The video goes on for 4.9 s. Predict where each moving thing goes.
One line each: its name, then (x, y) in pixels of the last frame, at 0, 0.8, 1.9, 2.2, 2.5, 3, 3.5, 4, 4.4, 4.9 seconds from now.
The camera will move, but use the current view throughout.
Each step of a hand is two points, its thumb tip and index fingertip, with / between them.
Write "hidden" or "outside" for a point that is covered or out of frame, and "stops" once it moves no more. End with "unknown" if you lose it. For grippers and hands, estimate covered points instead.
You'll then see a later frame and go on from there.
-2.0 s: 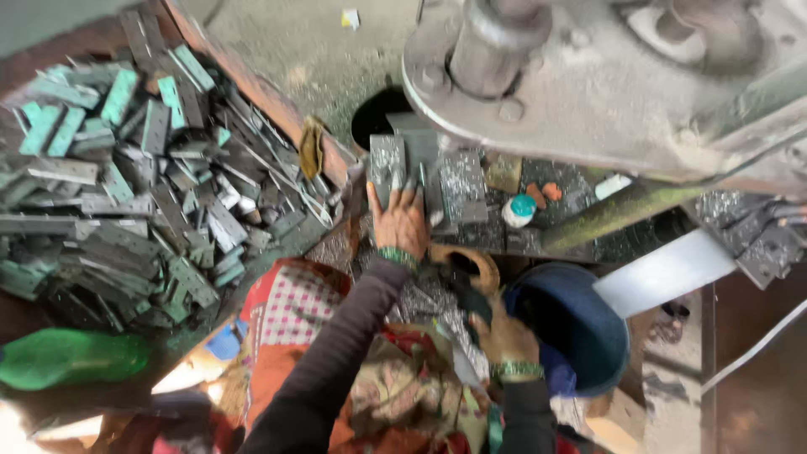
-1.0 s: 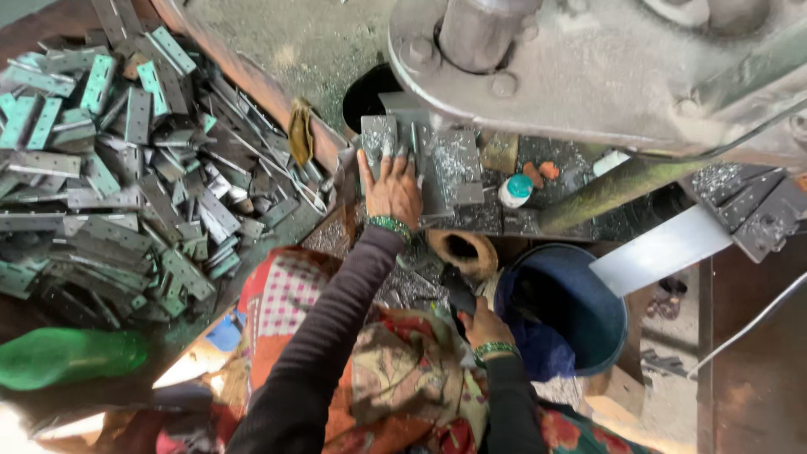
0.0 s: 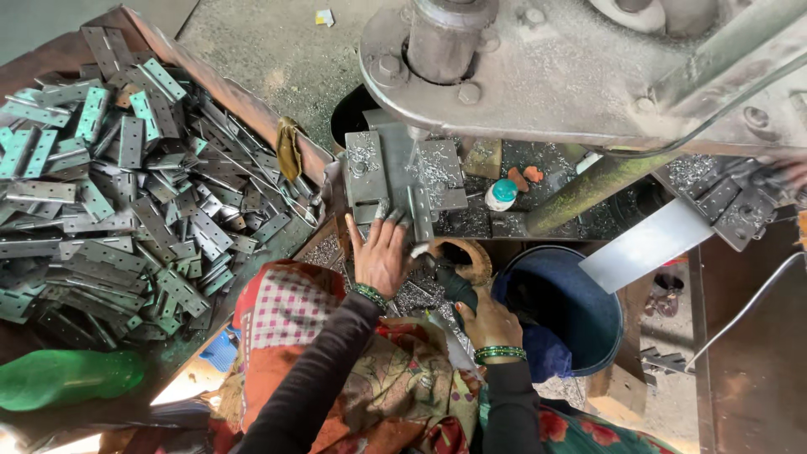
drill press lever with black grip: (455, 286) (451, 286) (453, 304) (457, 287) (454, 299) (451, 302) (451, 304) (458, 285) (459, 280) (471, 282)
steel hinge with holes: (406, 212) (398, 202) (396, 184) (394, 177) (398, 172) (393, 161) (393, 148) (321, 229) (186, 289) hidden
left hand: (409, 254)/(402, 223) (413, 238)/(405, 204) (405, 216)/(397, 188) (407, 211)/(397, 188) (403, 206)/(395, 186) (398, 203)/(394, 183) (393, 182)/(392, 159) (322, 242)/(324, 225) (222, 301)/(168, 288) (203, 303)/(173, 301)
right hand: (460, 305)/(477, 293) (455, 305)/(473, 289) (452, 318)/(470, 301) (461, 309)/(478, 294) (460, 317)/(478, 303) (453, 320)/(471, 304) (460, 314)/(477, 294) (465, 306)/(478, 294) (466, 302)/(483, 293) (476, 299)/(492, 286)

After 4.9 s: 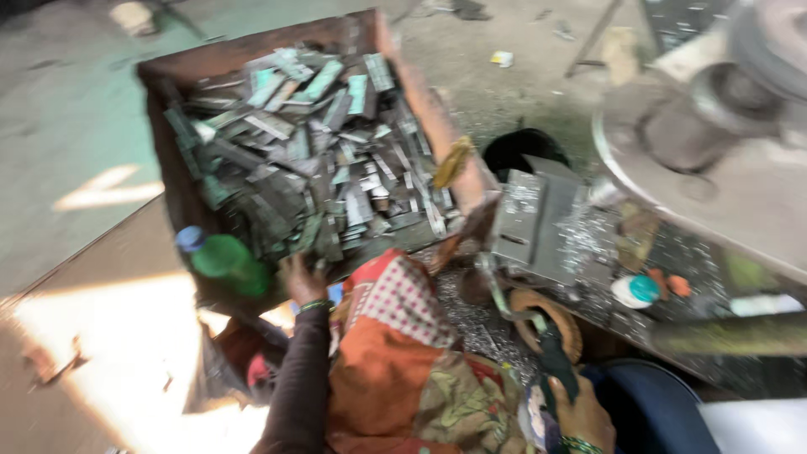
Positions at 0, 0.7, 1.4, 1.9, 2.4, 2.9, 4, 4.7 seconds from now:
drill press lever with black grip: (554, 359) (553, 358) (551, 362) (547, 358) (541, 362) (535, 359) (543, 371) (543, 365)
steel hinge with holes: hidden hidden (346, 249) (343, 255) (477, 237) (520, 266) hidden hidden
left hand: (322, 256)/(304, 244) (340, 254)/(322, 236) (341, 256)/(337, 238) (340, 241)/(330, 228) (464, 239)/(457, 219) (508, 290)/(525, 258) (323, 244)/(307, 226) (308, 245)/(302, 244)
right hand: (553, 379)/(574, 375) (549, 381)/(571, 380) (547, 384)/(569, 386) (546, 382)/(565, 385) (536, 381)/(556, 383) (529, 381)/(556, 378) (539, 388)/(560, 389) (537, 385)/(559, 389)

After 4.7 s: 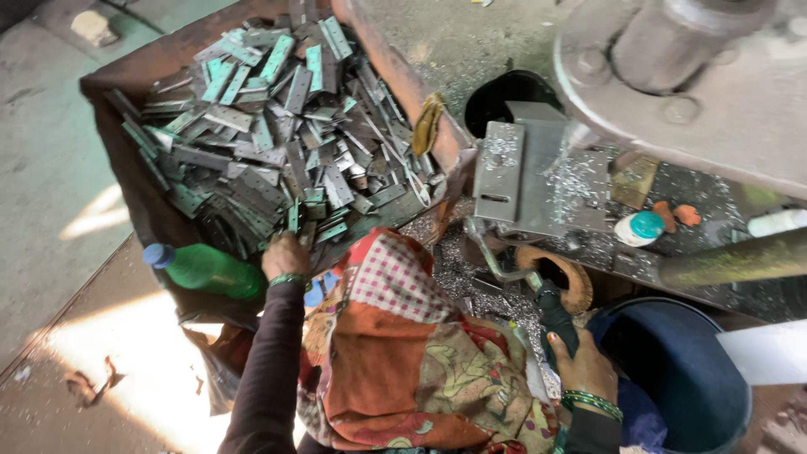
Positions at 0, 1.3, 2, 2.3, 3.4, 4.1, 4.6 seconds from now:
steel hinge with holes: (304, 236) (526, 190) (525, 187) (525, 180) (527, 162) (526, 151) (527, 172)
left hand: (300, 234)/(294, 234) (527, 223)/(527, 192) (520, 225)/(523, 198) (527, 216)/(525, 192) (516, 200)/(522, 175) (519, 187)/(526, 163) (527, 219)/(524, 179)

